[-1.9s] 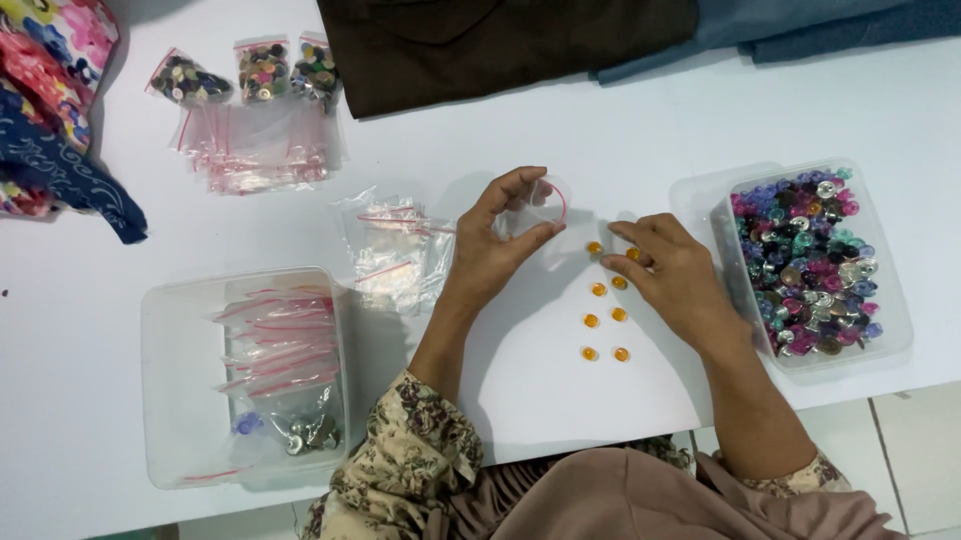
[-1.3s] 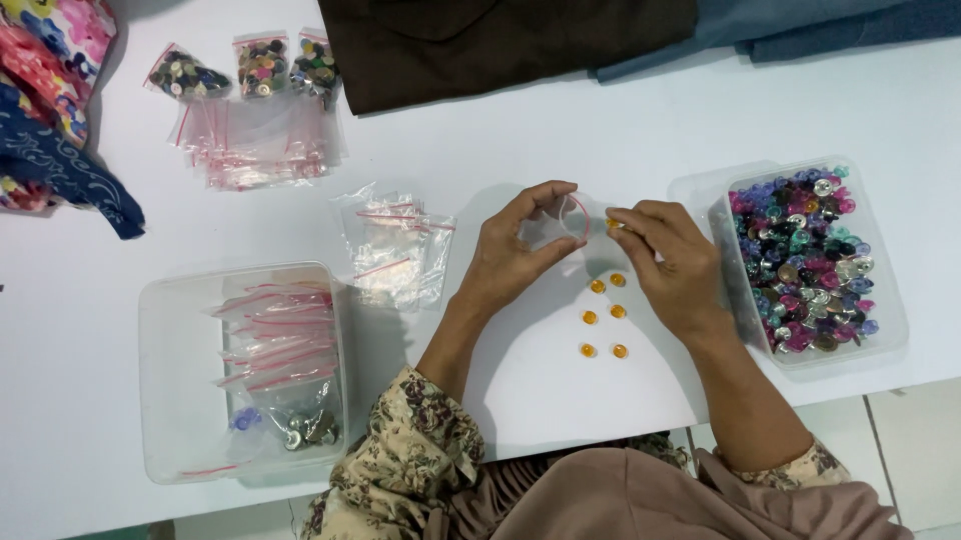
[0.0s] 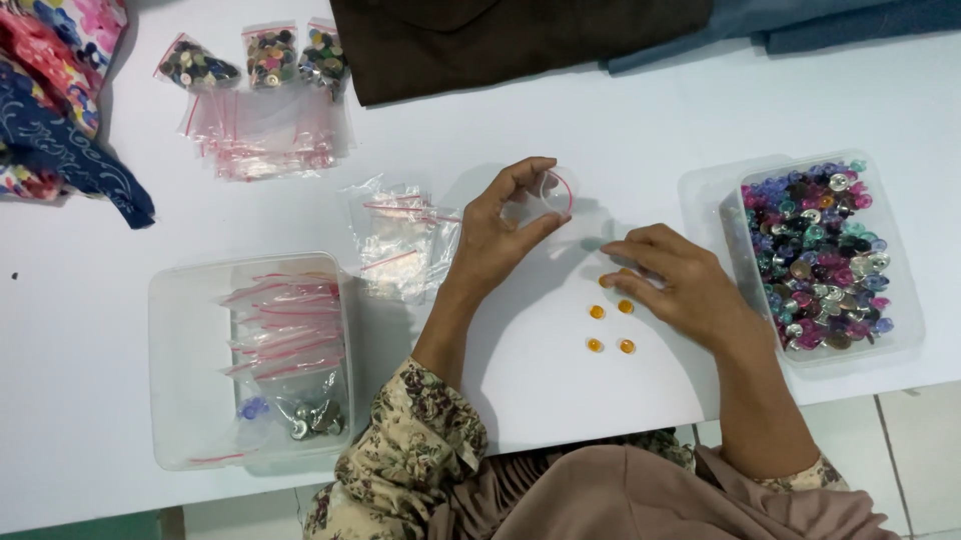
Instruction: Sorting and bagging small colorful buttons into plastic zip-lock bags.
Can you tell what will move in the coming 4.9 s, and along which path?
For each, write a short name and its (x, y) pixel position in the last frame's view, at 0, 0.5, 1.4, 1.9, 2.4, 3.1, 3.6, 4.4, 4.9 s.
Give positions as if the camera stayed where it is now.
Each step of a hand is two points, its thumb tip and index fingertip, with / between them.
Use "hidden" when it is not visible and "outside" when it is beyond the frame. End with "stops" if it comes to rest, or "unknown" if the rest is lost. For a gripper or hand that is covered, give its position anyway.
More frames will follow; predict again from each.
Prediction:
small clear zip-lock bag: (541, 197) (563, 216) (590, 241) (583, 234) (558, 215) (586, 239) (595, 244) (594, 244) (587, 237)
orange button: (596, 312) (596, 312) (596, 312) (596, 312) (595, 314) (649, 252) (620, 238) hidden hidden
left hand: (562, 220)/(549, 161) (587, 240)/(579, 181) (609, 269)/(612, 213) (602, 261)/(602, 202) (582, 237)/(572, 179) (605, 265)/(607, 206) (612, 274)/(615, 216) (611, 272)/(614, 216) (604, 262)/(605, 205)
right hand: (609, 279)/(608, 249) (610, 270)/(606, 254) (648, 244)/(644, 226) (641, 257)/(644, 233) (602, 324)/(594, 307) (648, 263)/(650, 239) (647, 253)/(648, 228) (651, 262)/(652, 235) (600, 355)/(593, 328)

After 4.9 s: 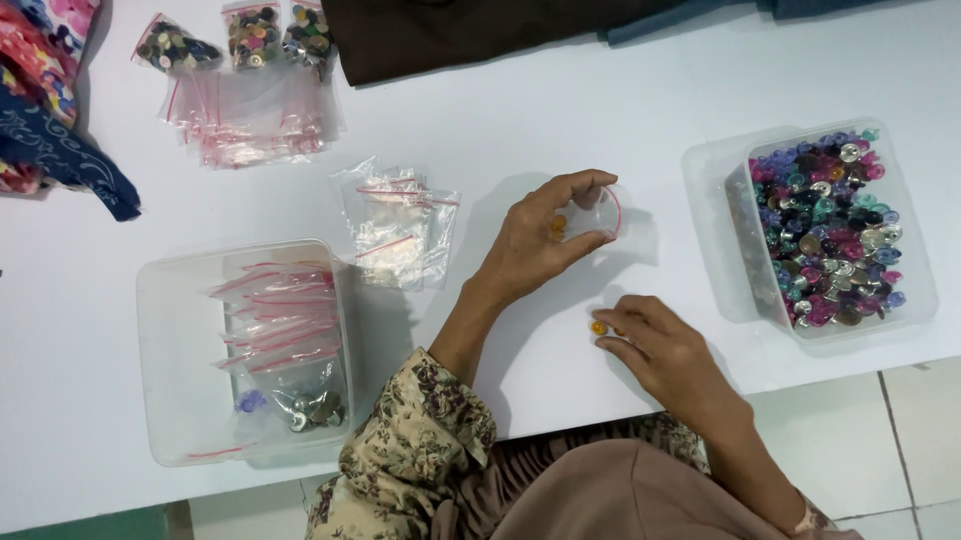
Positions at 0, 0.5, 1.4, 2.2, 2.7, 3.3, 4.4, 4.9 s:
small clear zip-lock bag: (589, 214) (569, 202) (572, 202) (557, 188) (592, 194) (618, 170) (628, 186) (623, 185)
orange button: (598, 327) (588, 314) (635, 198) hidden hidden hidden hidden hidden
left hand: (606, 241)/(607, 181) (590, 224)/(584, 165) (595, 226)/(588, 166) (567, 183)/(576, 138) (576, 182)/(602, 159) (599, 234)/(593, 169) (595, 214)/(592, 202) (596, 215)/(587, 221)
right hand: (604, 335)/(596, 308) (593, 321)/(578, 304) (623, 195)/(617, 170) (640, 185)/(638, 154) (602, 218)/(603, 205) (611, 203)/(609, 203) (600, 213)/(609, 208) (608, 206)/(613, 207)

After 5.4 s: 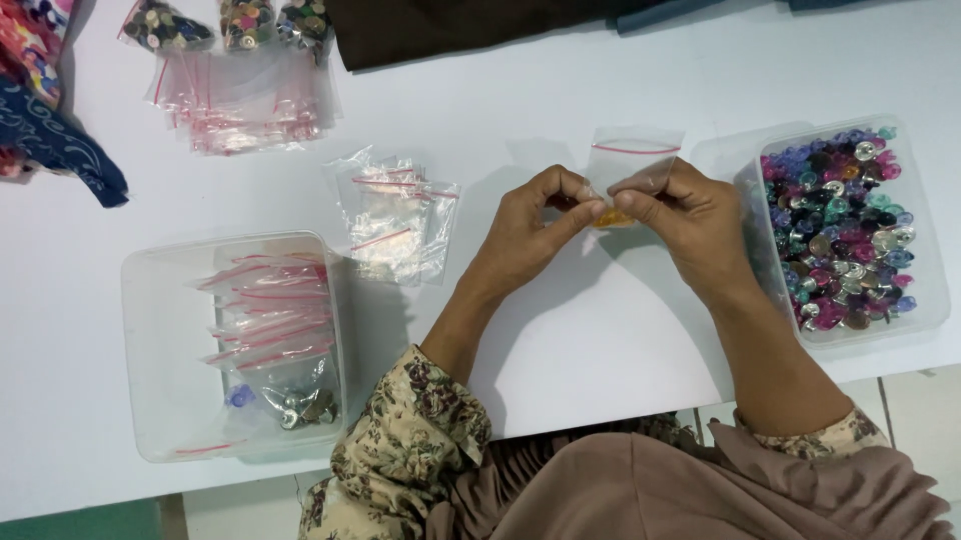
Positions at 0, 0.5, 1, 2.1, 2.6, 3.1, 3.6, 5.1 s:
small clear zip-lock bag: (631, 177) (618, 184) (627, 164) (623, 167) (622, 175) (618, 191) (629, 182) (617, 193)
left hand: (601, 206)/(594, 202) (603, 214)/(596, 208) (602, 203)/(601, 199) (604, 200)/(594, 181) (601, 201)/(595, 188) (602, 201)/(599, 185) stops
right hand: (614, 196)/(615, 190) (611, 193)/(609, 191) (629, 182)/(631, 186) (616, 195)/(621, 192) (616, 192)/(626, 187) (606, 201)/(617, 190) (617, 190)/(626, 184) (588, 216)/(591, 200)

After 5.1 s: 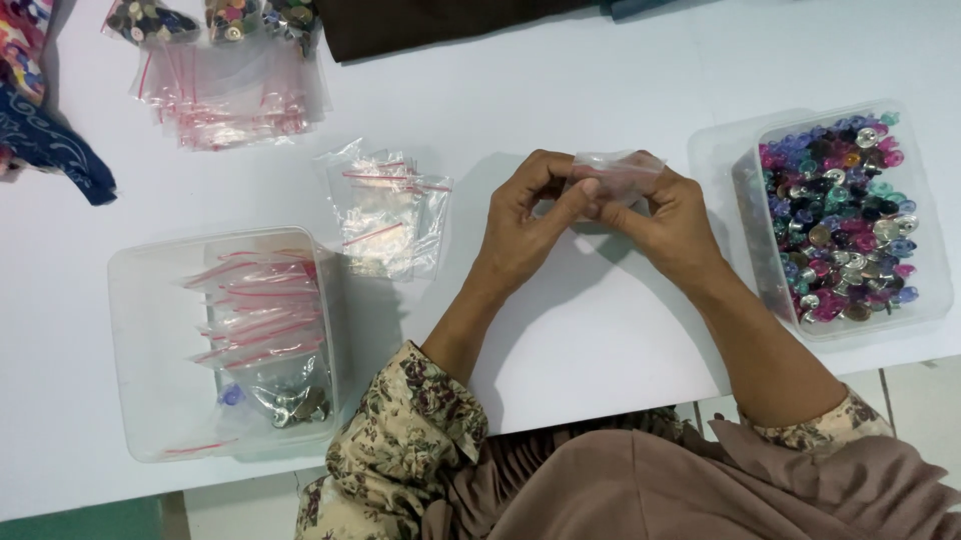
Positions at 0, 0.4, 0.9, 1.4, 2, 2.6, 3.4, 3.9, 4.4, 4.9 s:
small clear zip-lock bag: (613, 183) (607, 180) (612, 185) (602, 188) (595, 185) (600, 190) (595, 199) (613, 195) (597, 193) (581, 185)
left hand: (595, 188)/(598, 174) (587, 182)/(587, 172) (596, 187)/(597, 173) (591, 183)/(589, 169) (587, 178)/(585, 167) (602, 192)/(599, 169) (600, 198)/(601, 188) (604, 199)/(607, 183) (575, 175)/(579, 167) (563, 165)/(566, 158)
right hand: (583, 207)/(587, 190) (596, 193)/(602, 186) (611, 183)/(616, 174) (598, 197)/(608, 197) (580, 208)/(583, 201) (624, 183)/(626, 172) (615, 195)/(623, 180) (590, 208)/(598, 184) (553, 228)/(561, 222) (580, 204)/(589, 214)

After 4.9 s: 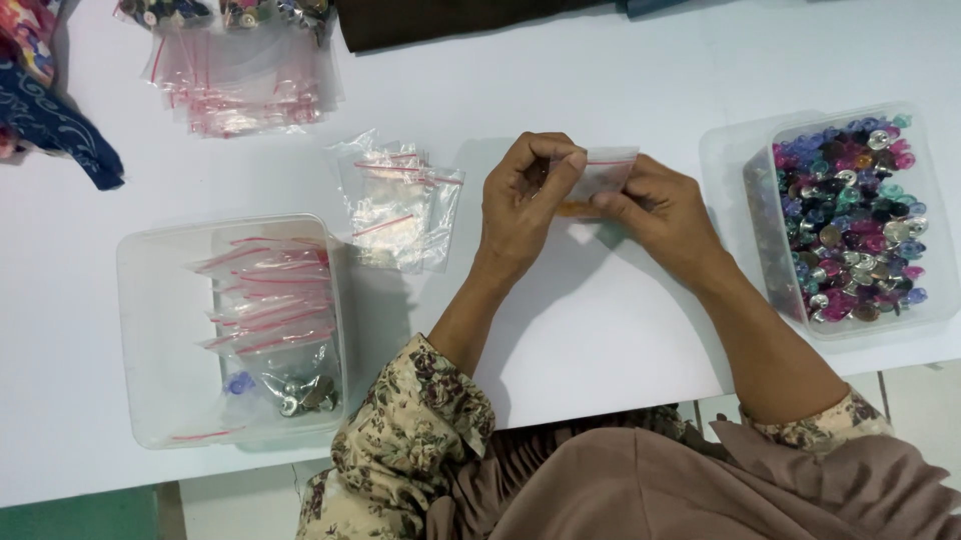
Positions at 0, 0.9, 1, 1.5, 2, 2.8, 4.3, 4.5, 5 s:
small clear zip-lock bag: (595, 180) (603, 169) (604, 162) (465, 295) (137, 416) (201, 385) (249, 395) stops
left hand: (579, 159)/(582, 152) (592, 174)/(591, 169) (588, 173)/(589, 171) (392, 378)/(390, 355) (104, 422)/(97, 411) (184, 412)/(178, 404) (783, 211)/(785, 160) (789, 194)/(802, 160) (755, 245)/(781, 194)
right hand: (592, 199)/(601, 210) (629, 163)/(638, 161) (629, 159)/(636, 154) (526, 252)/(522, 243) (137, 412)/(121, 406) (210, 394)/(213, 393) (852, 255)/(891, 181) (858, 237)/(874, 168) (893, 288)/(898, 223)

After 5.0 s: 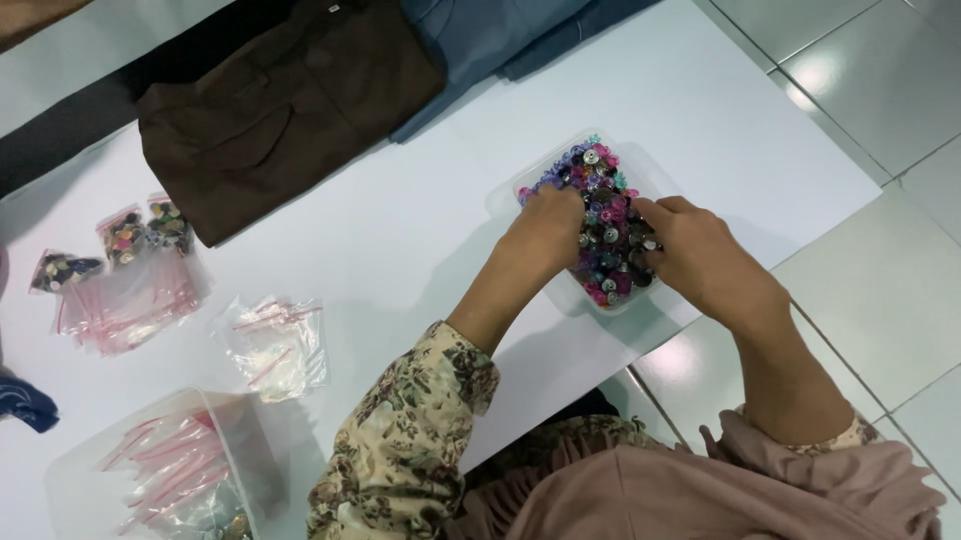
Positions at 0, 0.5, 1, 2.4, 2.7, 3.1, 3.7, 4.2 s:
pink button: hidden hidden hidden (574, 246) (469, 273) (421, 301) stops
pink button: hidden hidden hidden (597, 240) (497, 273) (443, 296) stops
left hand: (563, 261)/(563, 215) (594, 227)/(598, 167) (569, 227)/(618, 175) (574, 254)/(564, 238) (466, 282)/(461, 266) (419, 309)/(419, 294) (467, 279)/(472, 256) (582, 232)/(572, 218)
right hand: (656, 255)/(636, 206) (613, 232)/(608, 175) (643, 245)/(615, 203) (598, 243)/(591, 217) (496, 277)/(476, 261) (438, 300)/(421, 290) (507, 284)/(494, 279) (600, 240)/(596, 224)

